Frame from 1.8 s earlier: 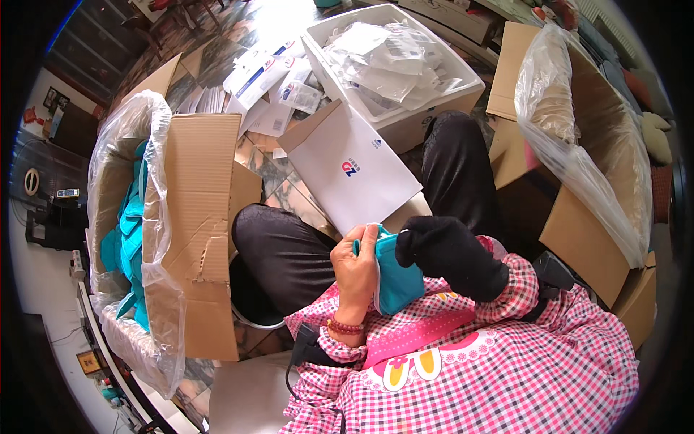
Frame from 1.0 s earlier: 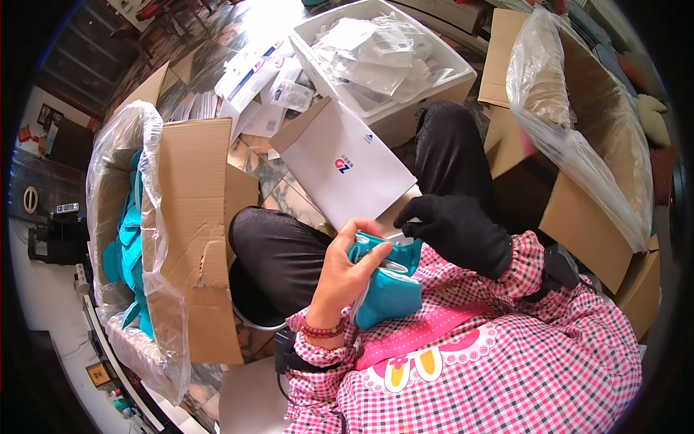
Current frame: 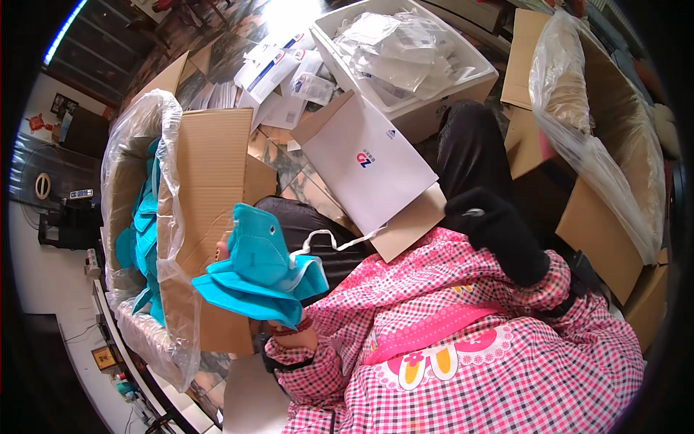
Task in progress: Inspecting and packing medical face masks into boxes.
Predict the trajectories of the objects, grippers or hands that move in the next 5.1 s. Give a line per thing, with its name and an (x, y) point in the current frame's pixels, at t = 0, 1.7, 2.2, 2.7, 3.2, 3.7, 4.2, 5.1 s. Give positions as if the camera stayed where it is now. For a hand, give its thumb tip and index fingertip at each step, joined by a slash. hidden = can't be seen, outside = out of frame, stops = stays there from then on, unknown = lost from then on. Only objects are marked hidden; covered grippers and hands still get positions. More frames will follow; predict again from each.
stack of teal face masks: (260, 271) (267, 265) (91, 248) (149, 191) stops
teal face mask: hidden hidden (214, 278) (294, 333) (294, 333) (318, 319) (281, 334) (174, 363)
white elastic straps: (343, 241) (498, 223) hidden hidden hidden hidden hidden hidden
left hand: (227, 274)/(225, 247) (205, 269)/(215, 243) (62, 256)/(74, 250) (175, 311)/(166, 305) (348, 334)/(346, 339) (348, 316)/(339, 322) (365, 313)/(356, 318) (157, 367)/(149, 351)
right hand: (456, 229)/(452, 215) (566, 161)/(554, 160) unknown

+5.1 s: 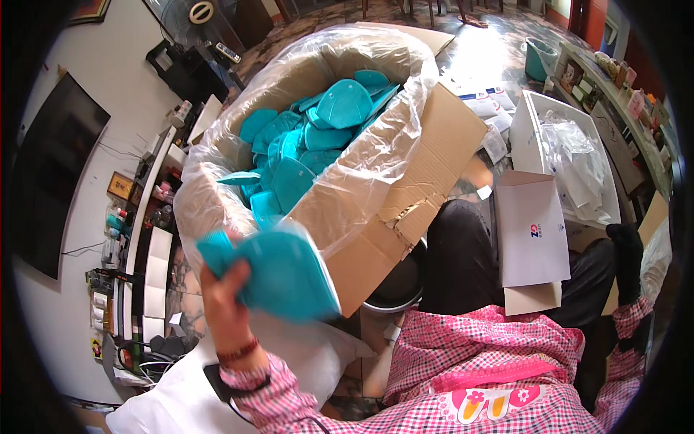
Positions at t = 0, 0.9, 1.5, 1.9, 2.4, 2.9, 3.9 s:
teal face mask: (280, 273) (273, 131) hidden hidden hidden hidden hidden
white cardboard mask box with logo: (531, 235) (530, 234) (554, 227) (540, 240) (535, 239) (543, 245) (583, 247)
clear and white mask pouch: hidden hidden hidden (561, 255) (531, 257) (536, 264) (529, 283)
left hand: (238, 259)/(235, 234) (327, 156)/(320, 136) (364, 129)/(369, 124) (548, 245)/(555, 226) (491, 289)/(509, 240) (497, 278)/(509, 255) (524, 254)/(521, 258)
right hand: (616, 237)/(614, 229) (557, 283)/(556, 277) (577, 260)/(567, 241) (460, 312)/(461, 289) (509, 306)/(518, 291) (506, 311)/(520, 305) (531, 266)/(537, 264)

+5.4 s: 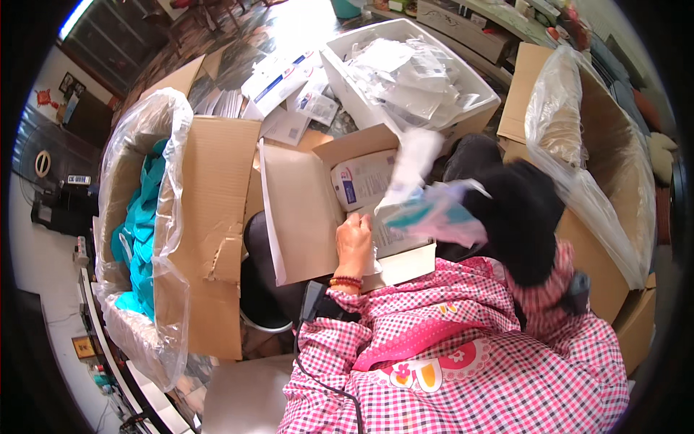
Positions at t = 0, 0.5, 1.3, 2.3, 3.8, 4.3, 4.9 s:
clear and white mask pouch: (436, 215) (426, 239) (427, 233) (421, 239) (397, 215) stops
teal face masks with white straps: (425, 214) (419, 238) (420, 230) (413, 239) (395, 216) stops
left hand: (365, 213)/(365, 222) (392, 213)/(397, 214) (398, 218)/(397, 211) (402, 234)/(405, 219) (395, 217)/(387, 200) (396, 219)/(392, 204) (398, 222)/(395, 205)
right hand: (446, 209)/(448, 200) (412, 210)/(416, 204) (412, 196)/(423, 194) (392, 203)/(403, 193) (426, 195)/(420, 184) (431, 190)/(425, 184) (430, 187)/(425, 180)

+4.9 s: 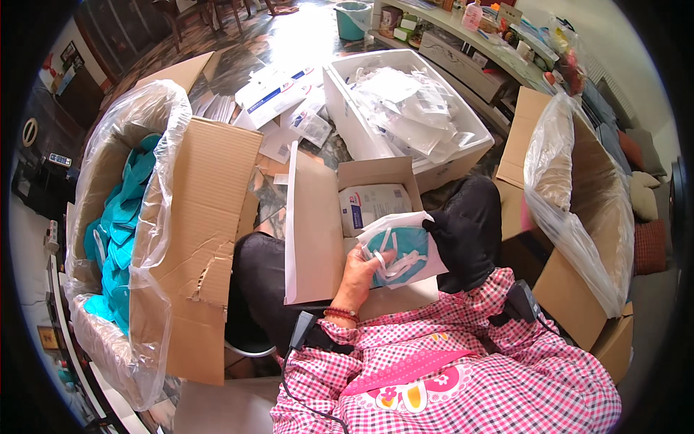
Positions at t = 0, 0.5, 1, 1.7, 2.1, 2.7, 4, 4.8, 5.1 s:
clear and white mask pouch: (401, 251) (413, 235) (463, 114) (419, 121) stops
teal face masks with white straps: (397, 254) (387, 239) (394, 257) (408, 272) (407, 277) (407, 277) (407, 277) hidden hidden
printed white mask pouch: hidden hidden hidden (376, 207) (384, 206) (377, 243) (378, 244) (388, 277) (396, 273)
sealed pouch with teal mask: hidden hidden hidden hidden hidden (384, 236) (396, 223) stops
left hand: (391, 255)/(388, 238) (362, 237)/(368, 233) (380, 258)/(371, 240) (396, 282)/(396, 265) (383, 261)/(383, 246) (370, 247)/(359, 238) (378, 239)/(372, 239) (387, 236)/(381, 248) (380, 235)/(373, 241)
right hand: (428, 224)/(424, 216) (455, 209)/(454, 202) (501, 141)/(502, 119) (378, 236)/(379, 228) (384, 243)/(384, 234) (398, 246)/(395, 228) (392, 252)/(390, 228) (393, 273)/(394, 269) (404, 291)/(406, 287)

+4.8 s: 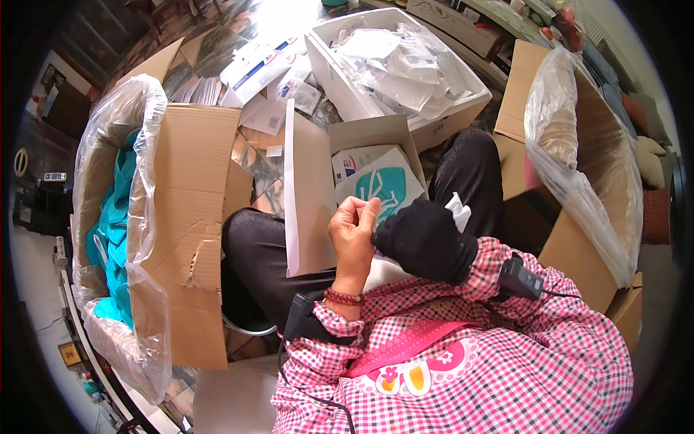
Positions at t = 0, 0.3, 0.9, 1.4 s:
printed white mask pouch: (382, 244) (391, 239) (415, 246) (412, 251)
left hand: (378, 200)/(373, 214) (374, 200)/(366, 207) (383, 221)/(382, 215) (394, 241)/(390, 212)
right hand: (386, 240)/(387, 236) (398, 259)/(400, 255) (412, 208)/(406, 199) (395, 208)/(391, 200)

